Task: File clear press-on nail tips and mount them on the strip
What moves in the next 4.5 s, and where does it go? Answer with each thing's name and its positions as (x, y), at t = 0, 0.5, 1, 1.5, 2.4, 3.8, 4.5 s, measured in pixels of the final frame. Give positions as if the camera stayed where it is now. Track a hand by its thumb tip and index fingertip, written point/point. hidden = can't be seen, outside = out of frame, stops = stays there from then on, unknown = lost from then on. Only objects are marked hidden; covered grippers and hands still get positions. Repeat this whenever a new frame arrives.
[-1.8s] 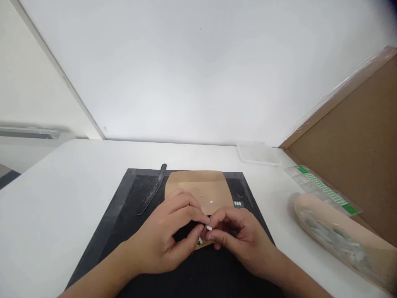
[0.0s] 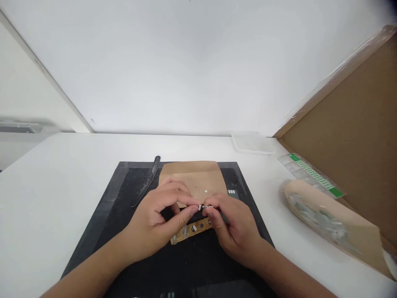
left hand: (194, 206)/(202, 208) (193, 207)/(199, 207) (194, 205)/(199, 205) (192, 207)/(198, 207) (191, 208)/(195, 213) (196, 210)/(202, 210) (196, 205)/(200, 211)

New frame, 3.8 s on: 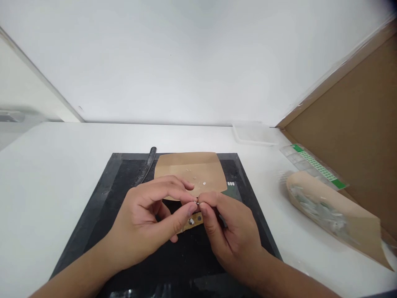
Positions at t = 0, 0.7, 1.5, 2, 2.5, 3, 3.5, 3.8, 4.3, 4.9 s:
white adhesive backing scrap: hidden hidden hidden hidden (191, 199) hidden hidden hidden (172, 184) (174, 186)
left hand: (192, 205)/(199, 205) (192, 200)/(197, 206) (195, 198)/(194, 201) (189, 204)/(193, 203) (189, 198)/(188, 203) (188, 199)/(188, 200) (193, 202)/(195, 203) (192, 198)/(189, 206) (176, 184)/(176, 185) (165, 176)/(174, 168)
right hand: (203, 205)/(196, 214) (199, 206)/(193, 208) (195, 207)/(195, 208) (201, 202)/(197, 203) (202, 200)/(198, 203) (199, 201)/(197, 203) (201, 203)/(199, 205) (199, 205)/(198, 209) (203, 201)/(199, 200) (208, 204)/(204, 208)

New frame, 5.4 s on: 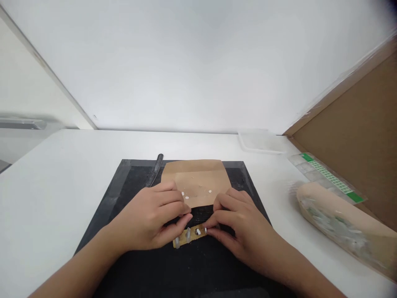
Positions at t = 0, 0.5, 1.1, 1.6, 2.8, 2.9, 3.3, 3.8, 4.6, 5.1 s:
left hand: (186, 215)/(190, 217) (189, 219)/(188, 225) (195, 242)/(192, 225) (193, 241)/(190, 229) (178, 209)/(202, 193) (179, 209)/(202, 193) (181, 211)/(203, 199) (182, 211)/(201, 202) (180, 210)/(198, 204) (183, 213)/(198, 208)
right hand: (209, 228)/(208, 231) (208, 228)/(208, 232) (210, 228)/(210, 230) (208, 226)/(208, 230) (319, 193)/(324, 199) unknown

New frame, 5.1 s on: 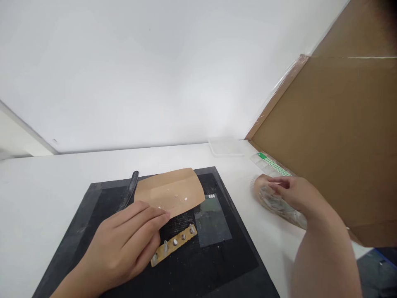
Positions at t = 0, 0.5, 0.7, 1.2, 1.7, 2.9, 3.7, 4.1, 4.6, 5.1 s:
black curved nail file: (130, 190) (130, 190) (130, 190) (130, 190) (130, 190) (115, 190) (166, 192) (152, 187) (154, 192) (153, 196)
clear press-on nail tip: (270, 186) (195, 207) (179, 214) (176, 218) (175, 217) (191, 199) (184, 200) (193, 189) (169, 193) (166, 186)
left hand: (156, 224)/(169, 217) (164, 226)/(178, 220) (170, 226)/(180, 215) (170, 217)/(175, 220) (169, 219)/(175, 221) (104, 199)/(102, 210) (151, 197)/(157, 193) (151, 195)/(150, 207) (155, 199)/(163, 191) (155, 200)/(164, 195)
right hand: (269, 183)/(269, 184) (194, 197)/(197, 200) (181, 210)/(185, 213) (179, 218)/(181, 220) (178, 216)/(179, 221) (193, 201)/(195, 205) (187, 199)/(190, 206) (196, 188)/(198, 192) (177, 191)/(178, 200) (173, 185)/(172, 195)

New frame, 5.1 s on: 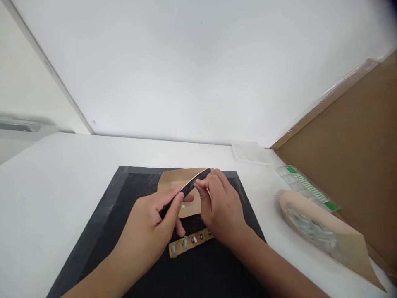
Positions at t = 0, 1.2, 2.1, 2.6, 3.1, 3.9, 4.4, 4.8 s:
black curved nail file: (184, 190) (182, 191) (183, 190) (181, 190) (182, 190) (184, 187) (184, 185) (184, 178)
clear press-on nail tip: (195, 183) (191, 186) (191, 183) (189, 187) (189, 187) (185, 193) (200, 184) (198, 190)
left hand: (184, 195)/(190, 192) (182, 197)/(187, 201) (183, 195)/(186, 203) (181, 195)/(185, 203) (181, 196)/(187, 200) (179, 195)/(186, 195) (180, 193)/(186, 186) (181, 194)/(182, 179)
right hand: (202, 183)/(201, 193) (197, 188)/(198, 197) (194, 188)/(198, 199) (195, 186)/(199, 198) (195, 184)/(200, 197) (192, 189)/(196, 201) (201, 187)/(204, 187) (199, 196)/(204, 193)

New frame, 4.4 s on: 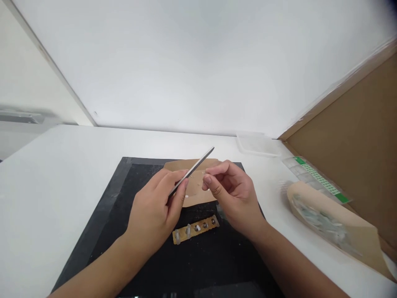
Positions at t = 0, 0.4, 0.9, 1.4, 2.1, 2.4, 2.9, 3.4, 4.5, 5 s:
black curved nail file: (188, 175) (188, 168) (192, 172) (196, 180) (196, 181) (193, 179) (193, 180) (195, 182) (187, 178) (187, 179)
clear press-on nail tip: (204, 174) (203, 180) (200, 183) (199, 180) (200, 179) (195, 181) (196, 178) (198, 179) (192, 178) (193, 179)
left hand: (184, 183)/(190, 176) (185, 183)/(186, 169) (185, 186)/(189, 180) (190, 189)/(197, 199) (188, 191)/(195, 199) (186, 189)/(189, 202) (186, 190)/(187, 207) (188, 191)/(192, 204) (186, 185)/(196, 178) (184, 186)/(195, 187)
right hand: (205, 176)/(208, 177) (203, 185)/(209, 183) (203, 187)/(206, 188) (205, 182)/(202, 186) (205, 181)/(206, 192) (201, 181)/(203, 196) (203, 175)/(207, 187) (202, 177)/(207, 189) (200, 176)/(202, 189) (201, 175)/(204, 187)

